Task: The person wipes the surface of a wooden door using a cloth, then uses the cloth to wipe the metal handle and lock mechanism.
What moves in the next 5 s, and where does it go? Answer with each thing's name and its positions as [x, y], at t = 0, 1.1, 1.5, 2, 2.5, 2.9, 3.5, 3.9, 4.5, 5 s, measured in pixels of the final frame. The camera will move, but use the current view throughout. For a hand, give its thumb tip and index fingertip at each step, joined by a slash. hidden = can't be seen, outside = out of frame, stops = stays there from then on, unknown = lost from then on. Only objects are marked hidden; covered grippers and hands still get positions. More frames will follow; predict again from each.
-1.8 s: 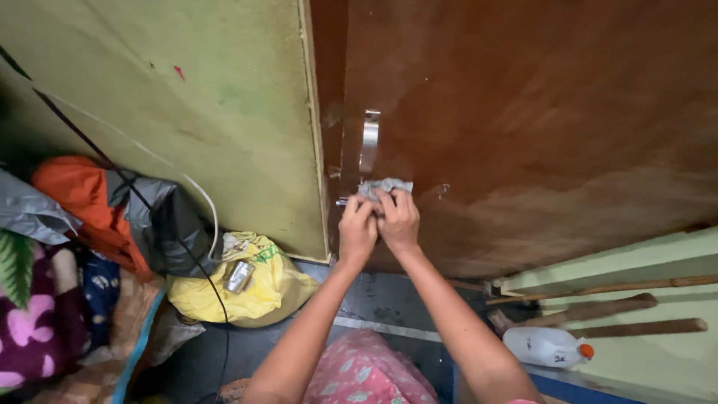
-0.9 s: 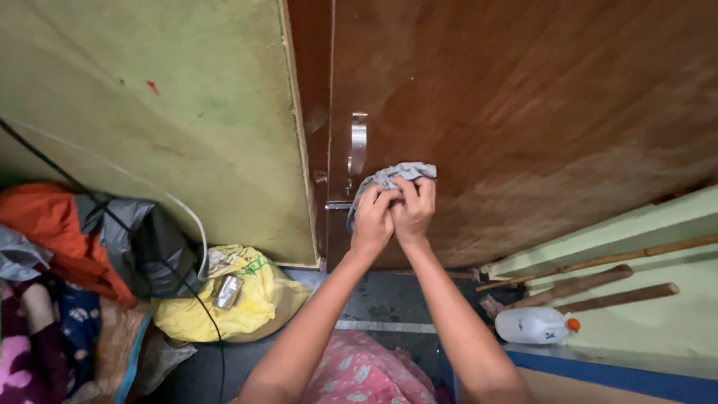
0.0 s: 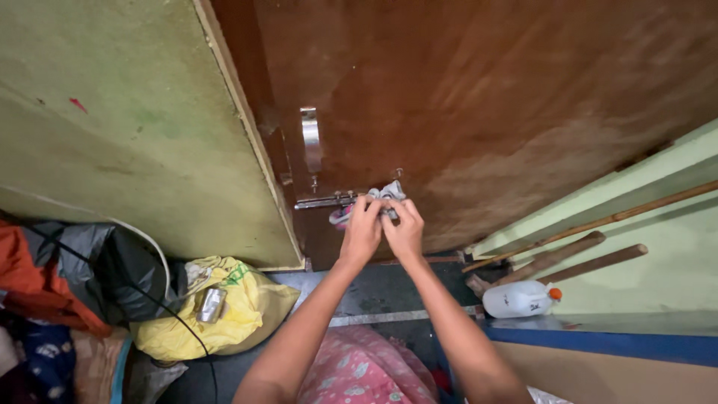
grey cleaning cloth: [378, 199] [403, 193] [396, 195] [401, 191] [414, 189] [396, 194] [377, 198] [400, 191] [400, 193] [444, 214]
left hand: [378, 217]/[385, 203] [387, 177]/[378, 178] [381, 170]/[370, 172] [385, 171]/[374, 174] [394, 175]/[384, 176] [378, 175]/[368, 178] [359, 180]/[347, 182] [381, 173]/[371, 177] [381, 190]/[371, 191] [430, 208]/[422, 204]
right hand: [386, 211]/[388, 198] [426, 182]/[434, 183] [420, 172]/[428, 177] [429, 170]/[435, 175] [439, 170]/[444, 174] [424, 177]/[432, 179] [407, 177]/[416, 182] [426, 174]/[434, 179] [417, 184]/[426, 184] [470, 201]/[466, 212]

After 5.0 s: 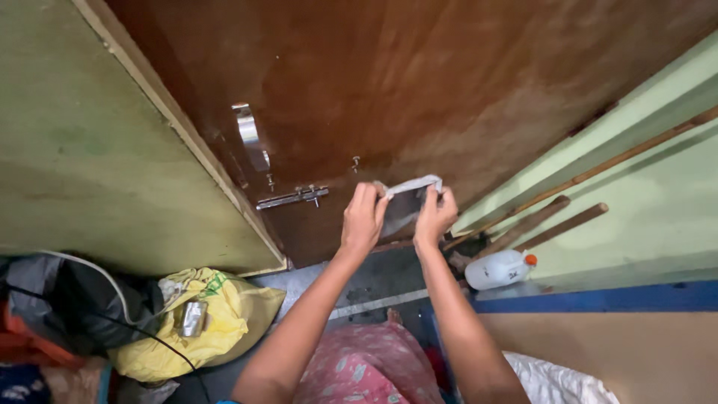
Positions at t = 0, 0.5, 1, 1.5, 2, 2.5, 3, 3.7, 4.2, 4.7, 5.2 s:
grey cleaning cloth: [405, 201] [416, 159] [457, 123] [481, 124] [489, 132] [491, 118] [519, 93] [513, 121] [524, 128] [517, 142] [563, 121]
left hand: [388, 196]/[381, 193] [392, 174]/[394, 162] [431, 146]/[429, 128] [457, 144]/[463, 126] [471, 158]/[480, 131] [479, 139]/[482, 118] [501, 115]/[503, 102] [490, 146]/[500, 125] [499, 153]/[514, 128] [489, 164]/[510, 145] [524, 143]/[549, 121]
right hand: [431, 184]/[428, 195] [405, 168]/[426, 149] [451, 132]/[473, 121] [478, 124]/[489, 120] [488, 133]/[501, 122] [500, 123]/[518, 111] [505, 112]/[530, 106] [498, 131]/[511, 124] [506, 141]/[511, 131] [490, 145]/[490, 141] [528, 124]/[525, 118]

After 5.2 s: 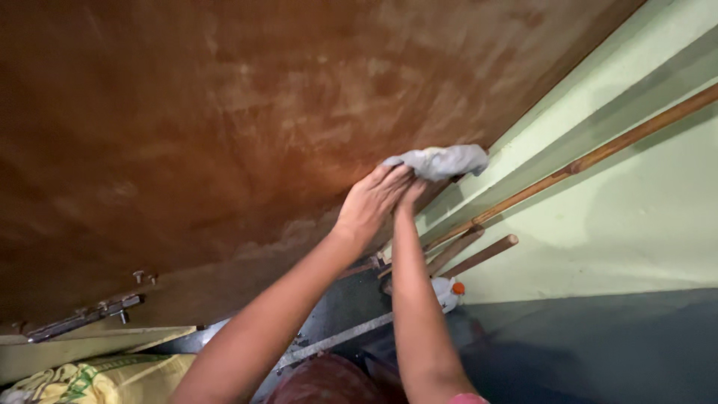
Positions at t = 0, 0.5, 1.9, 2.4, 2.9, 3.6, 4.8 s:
grey cleaning cloth: [439, 163] [442, 112] [306, 204] [267, 274] [259, 108] [318, 93] [435, 47]
left hand: [388, 202]/[411, 174] [388, 169]/[402, 131] [285, 227]/[283, 210] [222, 246]/[222, 237] [248, 171]/[241, 131] [309, 150]/[312, 100] [452, 98]/[488, 57]
right hand: [412, 161]/[410, 153] [432, 121]/[432, 106] [321, 202]/[337, 184] [313, 273]/[315, 254] [269, 143]/[284, 96] [327, 123]/[354, 78] [483, 81]/[493, 74]

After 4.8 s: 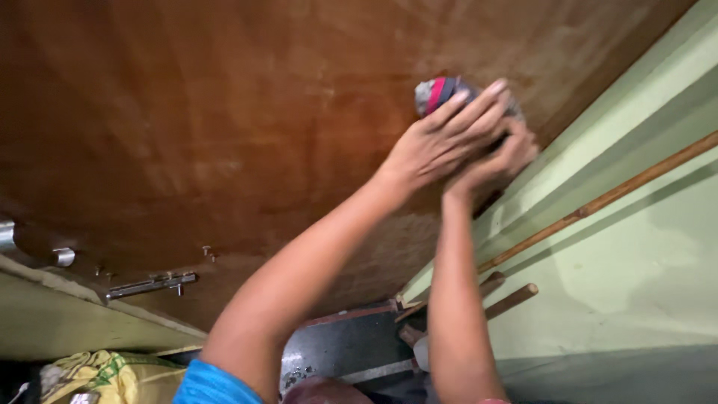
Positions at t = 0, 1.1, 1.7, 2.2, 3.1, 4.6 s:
grey cleaning cloth: [462, 99] [331, 231] [262, 250] [243, 199] [265, 157] outside
left hand: [474, 135]/[499, 106] [295, 254]/[309, 230] [232, 274]/[243, 248] [195, 236]/[195, 207] [207, 199]/[212, 162] outside
right hand: [498, 125]/[506, 121] [323, 242]/[335, 229] [262, 265]/[270, 245] [246, 215]/[254, 195] [263, 168]/[268, 152] outside

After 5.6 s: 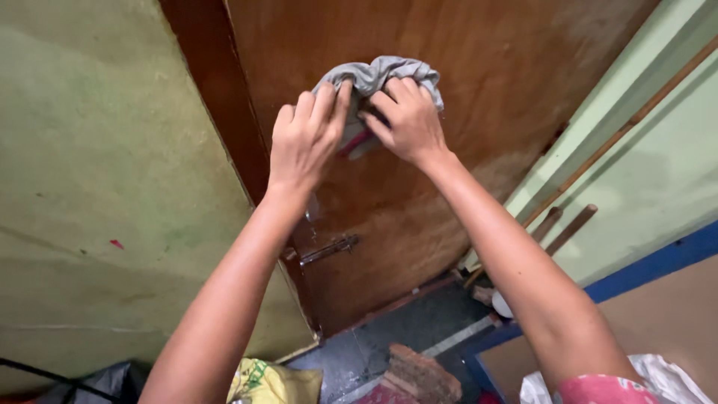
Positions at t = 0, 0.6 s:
grey cleaning cloth: [374, 84] [410, 152]
left hand: [326, 114]/[341, 73] [375, 181]/[385, 151]
right hand: [362, 114]/[371, 101] [397, 172]/[404, 165]

